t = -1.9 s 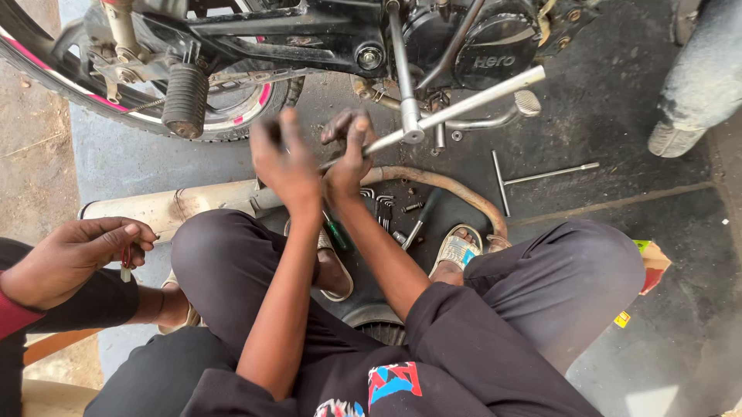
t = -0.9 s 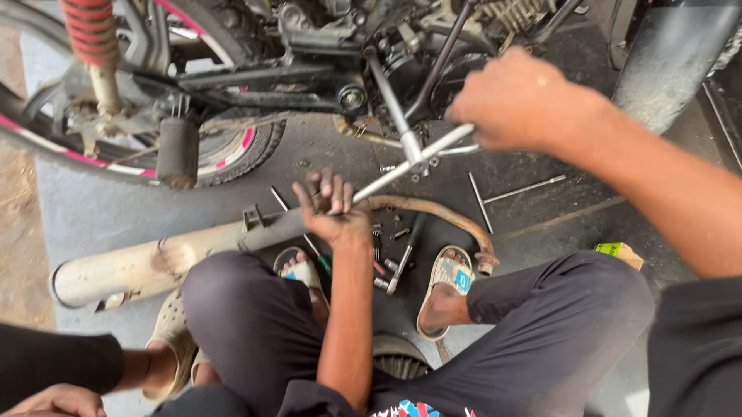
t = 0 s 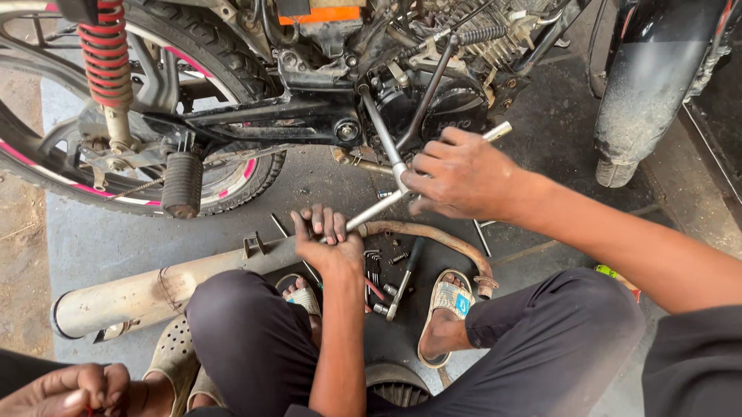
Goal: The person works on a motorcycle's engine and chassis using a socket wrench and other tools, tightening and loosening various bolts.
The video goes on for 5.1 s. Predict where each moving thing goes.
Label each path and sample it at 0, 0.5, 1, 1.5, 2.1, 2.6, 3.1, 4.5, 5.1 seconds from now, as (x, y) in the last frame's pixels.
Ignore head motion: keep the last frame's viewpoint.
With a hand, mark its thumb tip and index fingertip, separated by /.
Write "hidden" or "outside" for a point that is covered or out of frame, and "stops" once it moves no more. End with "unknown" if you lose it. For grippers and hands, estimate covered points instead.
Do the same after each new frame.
silver sliding T-handle socket wrench with extension: (405, 185) (406, 190) (402, 184) (405, 182) (408, 186) (403, 185) (403, 187) (388, 211) (400, 208)
left hand: (288, 213)/(306, 218) (288, 211)/(306, 223) (321, 195)/(334, 201) (328, 185)/(340, 188) (320, 185)/(336, 189) (318, 186)/(336, 191) (314, 188)/(330, 190) (271, 174)/(294, 195) (489, 112)/(467, 137)
right hand: (420, 206)/(416, 176) (415, 209)/(404, 190) (410, 210)/(400, 189) (410, 199)/(401, 184) (464, 163)/(459, 129) (502, 132)/(483, 108) (491, 150)/(483, 117) (491, 217)/(471, 201) (358, 257)/(357, 260)

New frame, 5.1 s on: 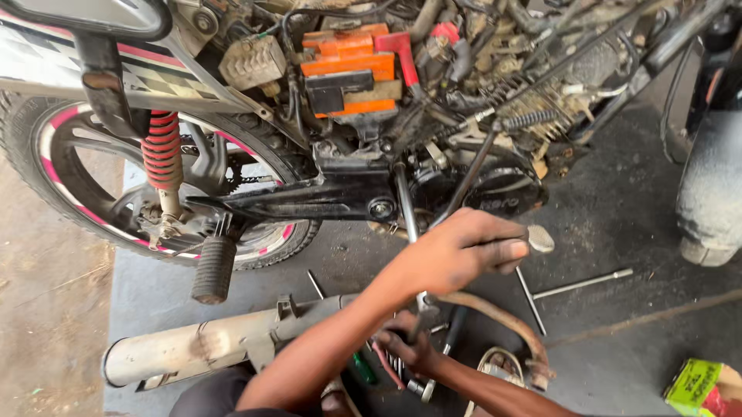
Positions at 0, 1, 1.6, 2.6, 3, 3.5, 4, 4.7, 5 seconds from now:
silver sliding T-handle socket wrench with extension: (427, 307) (414, 273) (418, 272) (423, 282) (421, 277) (418, 272) (418, 275) (426, 275) (421, 290)
left hand: (530, 245)/(504, 262) (545, 257)/(527, 247) (451, 320)/(437, 290) (449, 319)/(441, 291) (457, 323)/(436, 287) (435, 309)/(433, 288) (440, 319)/(437, 296) (451, 317)/(442, 283) (360, 286)/(357, 267)
right hand: (382, 338)/(381, 340) (312, 308)/(308, 309) (344, 291)/(343, 306) (356, 297)/(353, 286) (335, 306)/(329, 294) (334, 300)/(331, 288) (341, 292)/(340, 278) (341, 286)/(349, 266) (349, 305)/(352, 283)

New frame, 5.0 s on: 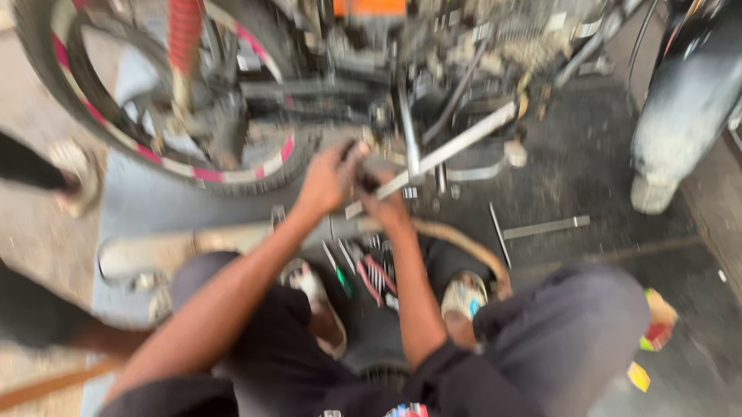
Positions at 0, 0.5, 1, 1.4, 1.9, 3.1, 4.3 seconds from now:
silver sliding T-handle socket wrench with extension: (415, 171) (415, 162) (408, 155) (408, 152) (410, 163) (406, 159) (447, 167)
left hand: (364, 152)/(360, 146) (330, 173)/(358, 173) (294, 180)/(325, 174) (281, 184)/(312, 180) (279, 177)/(307, 192) (254, 149)/(286, 172) (631, 61)/(581, 78)
right hand: (349, 187)/(352, 170) (371, 180)/(383, 172) (439, 66)/(469, 46) (441, 151)/(467, 118) (430, 155)/(466, 131) (449, 178)/(453, 170) (401, 193)/(406, 191)

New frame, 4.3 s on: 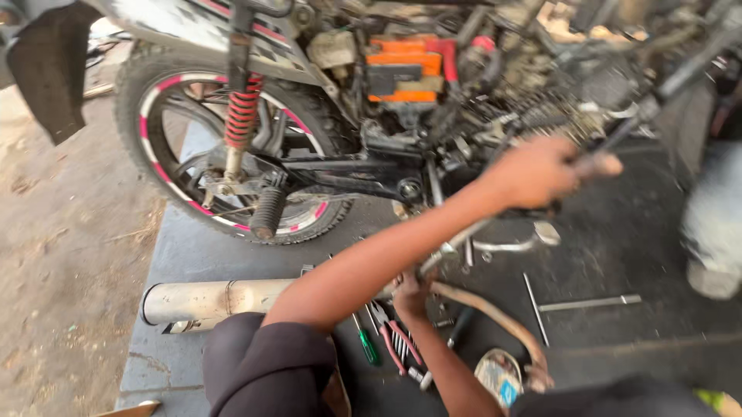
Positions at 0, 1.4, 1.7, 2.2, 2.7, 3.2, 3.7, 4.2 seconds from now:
silver sliding T-handle socket wrench with extension: (448, 246) (436, 250) (426, 259) (424, 255) (431, 258) (432, 263) (431, 265) (431, 254)
left hand: (606, 174)/(567, 180) (426, 257)/(435, 211) (422, 286)/(448, 230) (414, 274)/(436, 238) (427, 273)/(436, 257) (432, 272)/(449, 231) (443, 277)/(448, 237) (457, 294)/(439, 218)
right hand: (406, 264)/(411, 261) (427, 203)/(442, 203) (441, 180)/(454, 183) (447, 187)/(456, 184) (445, 190)/(456, 188) (448, 192)/(459, 190) (447, 197)/(459, 195) (444, 192)/(458, 190)

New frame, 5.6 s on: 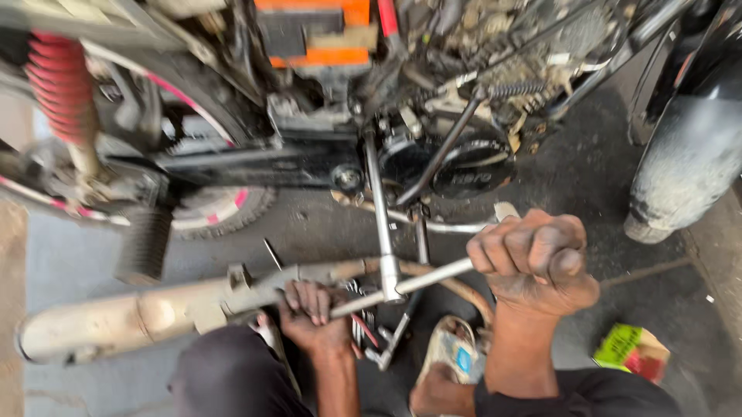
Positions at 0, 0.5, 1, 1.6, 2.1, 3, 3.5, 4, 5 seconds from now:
silver sliding T-handle socket wrench with extension: (392, 290) (383, 301) (389, 288) (386, 300) (372, 339) (375, 284) (411, 309) (410, 307) (398, 312)
left hand: (275, 285)/(295, 303) (201, 284)/(237, 303) (207, 285)/(246, 297) (163, 307)/(236, 313) (304, 193)/(296, 202) (449, 298)/(474, 266) (381, 362)/(394, 302) (350, 318)/(361, 286) (318, 281)/(345, 237)
right hand: (581, 262)/(548, 278) (595, 315)/(542, 320) (454, 305)/(452, 263) (433, 318)/(428, 303) outside (333, 288)/(351, 259) (378, 274)/(361, 257) (476, 308)/(500, 288) (378, 304)/(383, 273)

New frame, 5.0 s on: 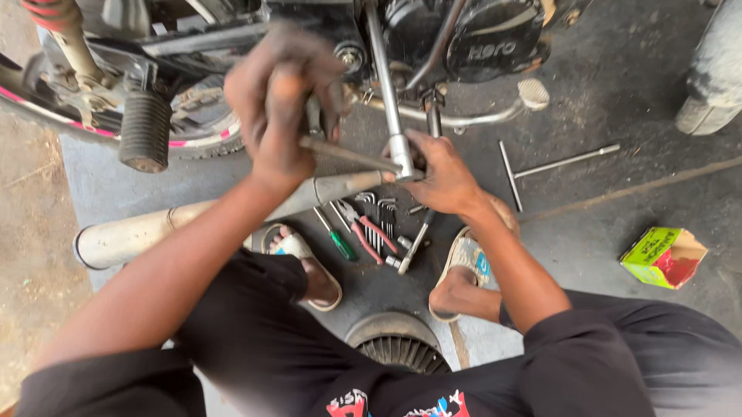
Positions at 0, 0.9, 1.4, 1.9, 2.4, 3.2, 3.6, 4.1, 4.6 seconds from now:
silver sliding T-handle socket wrench with extension: (405, 170) (397, 203) (397, 190) (402, 167) (405, 167) (390, 150) (396, 144) (395, 152) (388, 180)
left hand: (299, 73)/(332, 45) (416, 148)/(389, 137) (410, 119)/(389, 125) (407, 97)/(392, 100) (366, 165)/(371, 104) (411, 150)/(406, 90) (417, 140)/(414, 92) (427, 142)/(421, 92) (442, 114)/(444, 69)
right hand: (388, 185)/(392, 154) (375, 176)/(363, 168) (379, 165)/(400, 135) (404, 158)/(391, 118) (381, 160)/(380, 137) (389, 141)/(394, 135) (367, 178)/(389, 147) (363, 179)/(406, 141) (373, 171)/(396, 152)

